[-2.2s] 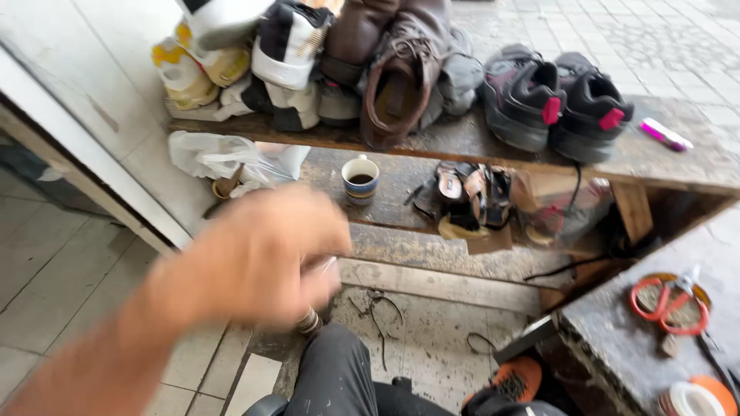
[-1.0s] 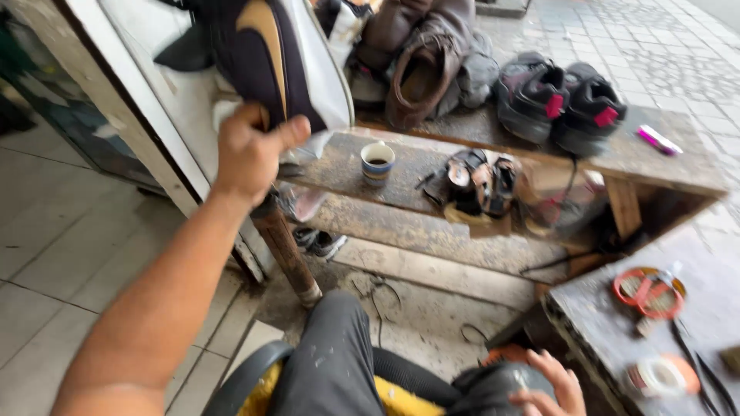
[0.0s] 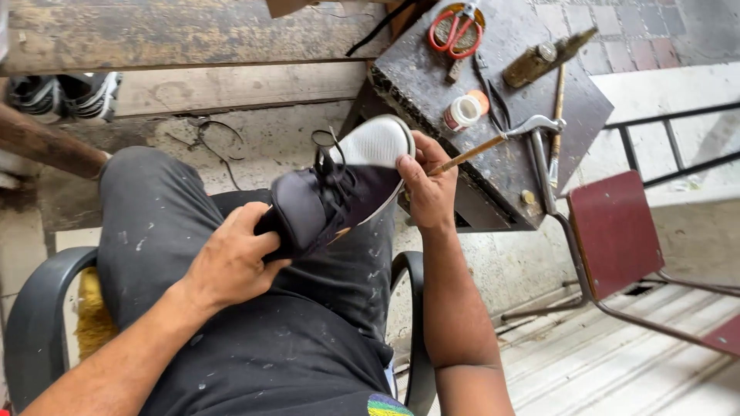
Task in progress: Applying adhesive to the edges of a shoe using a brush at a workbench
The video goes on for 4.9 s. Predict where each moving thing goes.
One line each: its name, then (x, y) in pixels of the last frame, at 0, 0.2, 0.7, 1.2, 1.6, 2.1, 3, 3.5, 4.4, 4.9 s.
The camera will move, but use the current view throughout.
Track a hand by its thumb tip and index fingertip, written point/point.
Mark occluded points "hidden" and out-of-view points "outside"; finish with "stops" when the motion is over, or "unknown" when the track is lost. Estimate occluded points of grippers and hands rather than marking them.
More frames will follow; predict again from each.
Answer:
dark purple and white sneaker with gold swoosh: (335, 187) (337, 197) (335, 197) (340, 212) (327, 210) (327, 208) (335, 206) (330, 211) (322, 216) (323, 220)
long wooden-handled glue brush: (457, 161) (469, 167) (459, 178) (457, 174) (511, 169) (529, 150) (513, 104) (524, 117) (455, 188) (446, 185)
left hand: (290, 259)/(265, 253) (275, 242)/(263, 243) (297, 250)/(279, 223) (402, 187)/(386, 159) (375, 168)/(365, 154) (372, 166)/(360, 156) (377, 168)/(360, 159) (378, 171)/(359, 160) (374, 177)/(356, 162) (373, 175)/(357, 165)
right hand: (400, 158)/(403, 132) (416, 160)/(417, 145) (424, 170)/(430, 156) (425, 160)/(426, 153) (501, 147)/(461, 149) (493, 135)/(495, 132) (486, 106)/(488, 100) (502, 112)/(510, 114) (411, 172)/(421, 171) (400, 165)/(410, 168)

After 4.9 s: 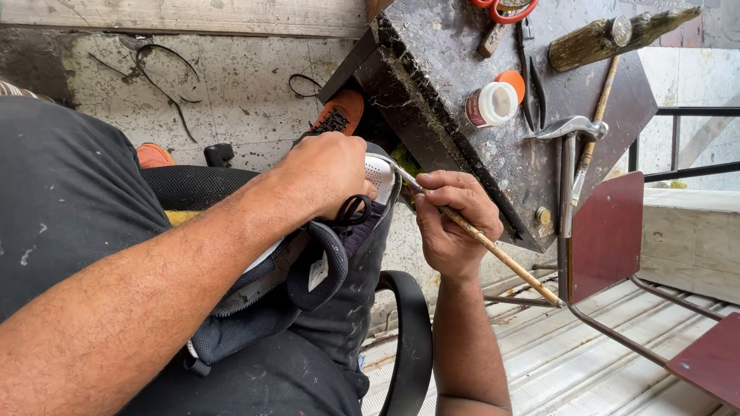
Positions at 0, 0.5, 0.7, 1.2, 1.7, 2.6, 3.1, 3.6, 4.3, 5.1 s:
dark purple and white sneaker with gold swoosh: (303, 252) (304, 254) (305, 255) (303, 259) (301, 259) (301, 259) (300, 258) (300, 259) (298, 263) (294, 304)
long wooden-handled glue brush: (474, 232) (474, 227) (465, 236) (480, 252) (471, 236) (487, 224) (477, 244) (479, 213) (535, 230) (414, 211)
left hand: (373, 189)/(352, 168) (370, 185)/(355, 169) (370, 186)/(355, 170) (372, 193)/(357, 173) (372, 193)/(357, 172) (372, 197)/(357, 175) (376, 199)/(355, 174) (377, 198)/(356, 175) (374, 209)/(353, 176) (373, 261)/(363, 225)
right hand: (415, 191)/(428, 199) (406, 183)/(413, 194) (408, 185)/(411, 200) (421, 207)/(427, 215) (422, 204)/(429, 207) (415, 194)/(423, 202) (426, 212)/(435, 217) (425, 194)/(434, 196) (443, 225)/(443, 227) (385, 232)/(355, 222)

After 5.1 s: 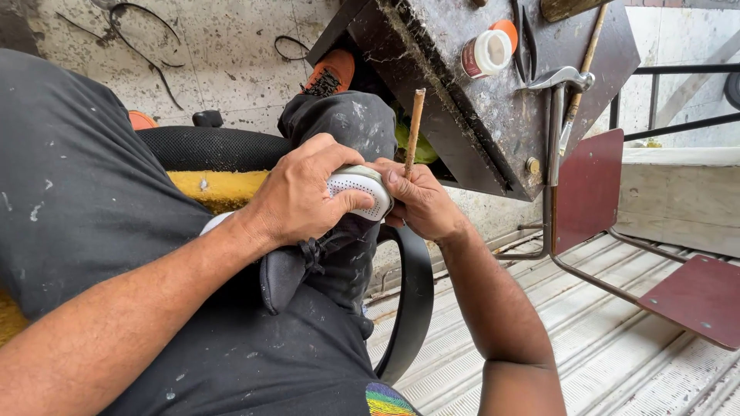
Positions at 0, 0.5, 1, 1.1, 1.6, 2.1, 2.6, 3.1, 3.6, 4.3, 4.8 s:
dark purple and white sneaker with gold swoosh: (303, 243) (303, 251) (300, 254) (298, 257) (295, 248) (298, 248) (313, 231) (333, 220) (335, 214) (321, 219) (315, 219)
long wooden-handled glue brush: (412, 153) (400, 150) (393, 149) (389, 153) (423, 191) (440, 216) (564, 200) (584, 72) (586, 63) (535, 165) (467, 181)
left hand: (376, 197)/(364, 166) (377, 205)/(366, 175) (381, 210)/(369, 184) (381, 211)/(367, 183) (379, 209)/(359, 178) (387, 232)/(368, 180) (376, 198)/(365, 170) (387, 150)/(370, 127) (374, 142)/(354, 115) (368, 141)/(353, 112) (364, 136)/(349, 108)
right hand: (385, 173)/(355, 167) (375, 183)/(364, 192) (371, 187)/(379, 200) (367, 185)/(382, 203) (400, 210)/(376, 164) (417, 225)/(396, 212) (548, 178)/(501, 183) (539, 66)/(550, 53) (531, 53)/(544, 47) (519, 141)/(511, 139) (406, 145)/(420, 144)

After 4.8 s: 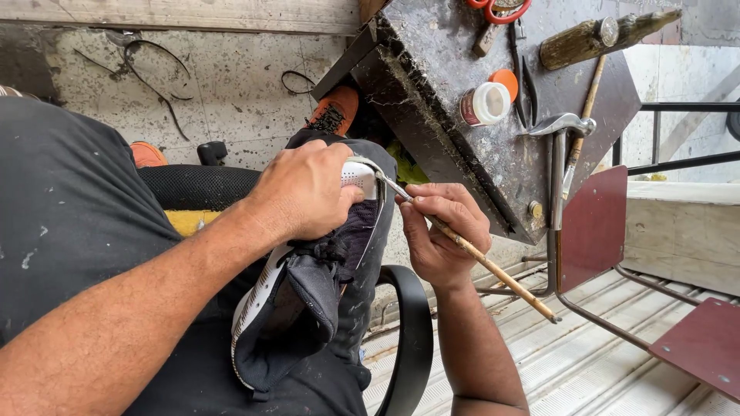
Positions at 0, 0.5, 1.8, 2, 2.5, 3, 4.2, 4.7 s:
long wooden-handled glue brush: (462, 243) (459, 245) (484, 244) (477, 240) (476, 242) (475, 248) (617, 178) (567, 108)
left hand: (359, 188)/(345, 158) (361, 188)/(345, 158) (363, 193)/(346, 160) (363, 193)/(348, 158) (362, 195)/(347, 160) (362, 195)/(347, 160) (377, 211)/(334, 163) (361, 210)/(327, 168)
right hand: (401, 202)/(415, 202) (394, 205)/(406, 211) (407, 203)/(413, 209) (407, 199)/(417, 203) (403, 205)/(413, 213) (401, 203)/(410, 212) (555, 150)/(559, 156) (522, 103)/(530, 96)

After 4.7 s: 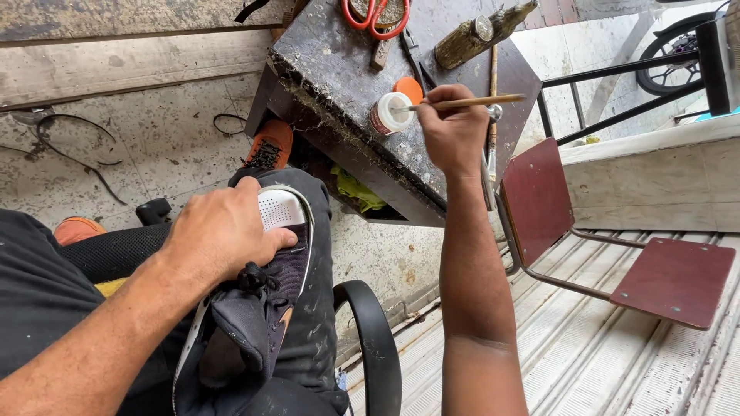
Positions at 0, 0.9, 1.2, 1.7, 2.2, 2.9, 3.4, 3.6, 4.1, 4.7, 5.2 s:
long wooden-handled glue brush: (460, 103) (406, 260) (373, 276) (364, 284) (374, 283) (381, 277) (388, 264) (391, 264) (371, 267) (371, 213) (429, 241)
left hand: (292, 237)/(251, 204) (287, 234)/(256, 208) (278, 227)/(257, 206) (270, 228)/(257, 208) (273, 231)/(255, 210) (289, 241)/(252, 210) (290, 242)/(252, 211) (291, 242)/(253, 211) (289, 240)/(253, 210) (288, 240)/(253, 210) (286, 255)/(265, 202)
right hand: (422, 106)/(426, 99) (343, 243)/(354, 243) (318, 241)/(320, 248) (316, 242)/(313, 259) (320, 244)/(320, 262) (323, 242)/(328, 257) (325, 240)/(333, 253) (325, 243)/(332, 256) (320, 229)/(319, 248) (302, 207)/(307, 221) (374, 252)/(359, 245)

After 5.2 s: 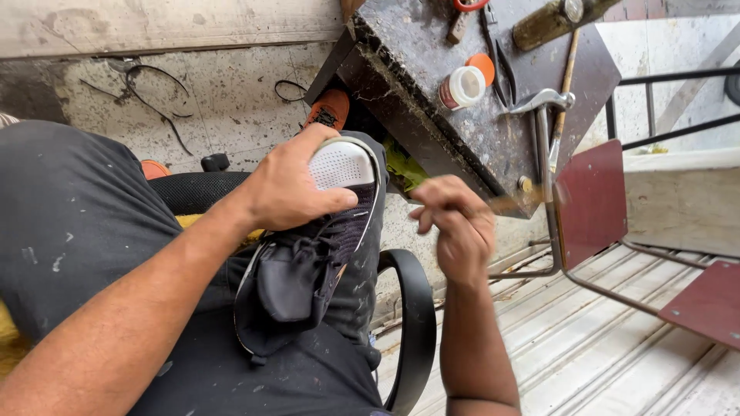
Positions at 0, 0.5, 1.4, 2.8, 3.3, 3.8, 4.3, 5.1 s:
dark purple and white sneaker with gold swoosh: (308, 245) (291, 287) (303, 313) (303, 323) (315, 320) (297, 310) (279, 312) (280, 310)
long wooden-handled glue brush: (491, 206) (402, 193) (412, 204) (434, 247) (434, 218) (433, 188) (389, 194) (367, 185)
left hand: (353, 200)/(337, 151) (346, 241)/(320, 193) (378, 263)/(336, 224) (383, 266)/(365, 246) (388, 270)/(374, 246) (357, 263)/(339, 203) (334, 248)/(334, 228) (349, 253)/(334, 198)
right hand: (434, 210)/(421, 202) (373, 205)/(335, 198) (377, 221)/(372, 243) (394, 259)/(371, 242) (395, 249)/(376, 227) (400, 207)/(356, 216) (356, 212)/(339, 227) (339, 211)/(361, 233)

